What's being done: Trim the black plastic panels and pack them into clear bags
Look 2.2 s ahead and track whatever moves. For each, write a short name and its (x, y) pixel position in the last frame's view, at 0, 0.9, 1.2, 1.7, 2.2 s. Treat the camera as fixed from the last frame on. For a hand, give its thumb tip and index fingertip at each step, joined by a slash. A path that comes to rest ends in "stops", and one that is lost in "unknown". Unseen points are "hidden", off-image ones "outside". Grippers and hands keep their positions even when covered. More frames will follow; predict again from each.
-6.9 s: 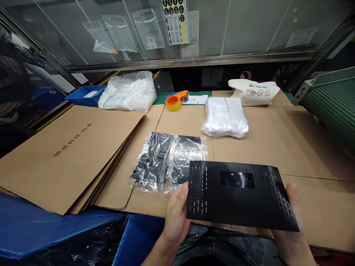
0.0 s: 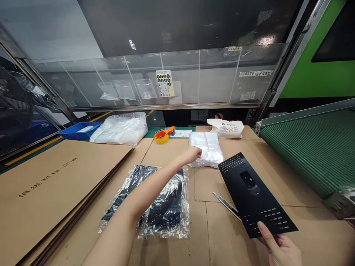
black plastic panel: (252, 194) (215, 177) (212, 177) (224, 177) (219, 180)
left hand: (202, 157)/(199, 158) (204, 152)/(200, 154) (203, 147)/(201, 149) (194, 150)/(193, 150) (205, 156)/(202, 160)
right hand: (256, 222)/(257, 224) (221, 197)/(219, 202) (218, 196)/(217, 203) (224, 200)/(227, 200) (224, 205)/(225, 207)

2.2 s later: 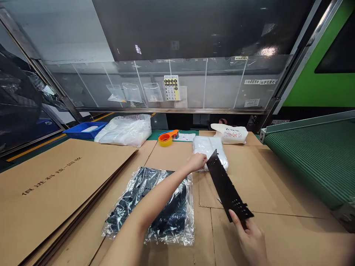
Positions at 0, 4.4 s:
black plastic panel: (225, 186) (226, 200)
left hand: (210, 161)/(206, 164) outside/(210, 263)
right hand: (231, 212)/(231, 214) (236, 236)/(229, 220)

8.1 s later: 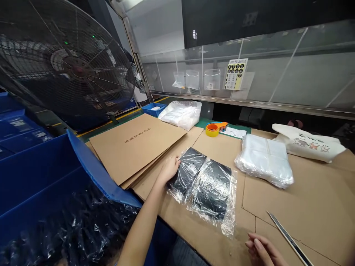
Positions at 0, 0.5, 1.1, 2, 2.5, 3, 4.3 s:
left hand: (179, 160)/(180, 159) (190, 161)/(186, 160) (187, 160)/(184, 163) (191, 156)/(187, 158) (188, 157)/(183, 164) (174, 158)/(173, 152) (178, 181)/(174, 169)

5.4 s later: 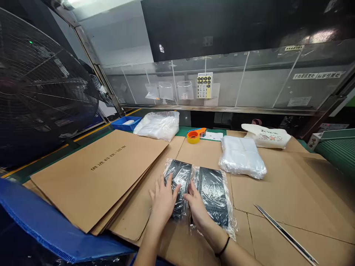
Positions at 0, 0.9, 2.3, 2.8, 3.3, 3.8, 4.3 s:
black plastic panel: hidden hidden hidden (275, 166) (253, 189) (251, 188) (254, 181)
left hand: (176, 185)/(171, 176) (168, 181)/(161, 174) unknown

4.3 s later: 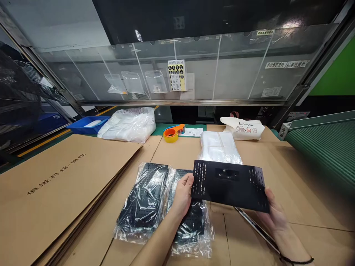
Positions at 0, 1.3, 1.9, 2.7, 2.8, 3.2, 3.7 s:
black plastic panel: (229, 184) (228, 187) (270, 165) (279, 168) (277, 169) (269, 169) (252, 178)
left hand: (194, 175)/(199, 179) (199, 191)/(189, 169) (208, 176)/(212, 170) (211, 161)/(212, 162) (214, 161)/(215, 162) (215, 161)/(214, 161) (219, 158)/(215, 158)
right hand: (264, 185)/(252, 183) (250, 197)/(259, 182) (280, 190)/(276, 189) (292, 195)/(283, 194) (289, 195)/(281, 194) (284, 196)/(274, 191) (270, 202)/(262, 200)

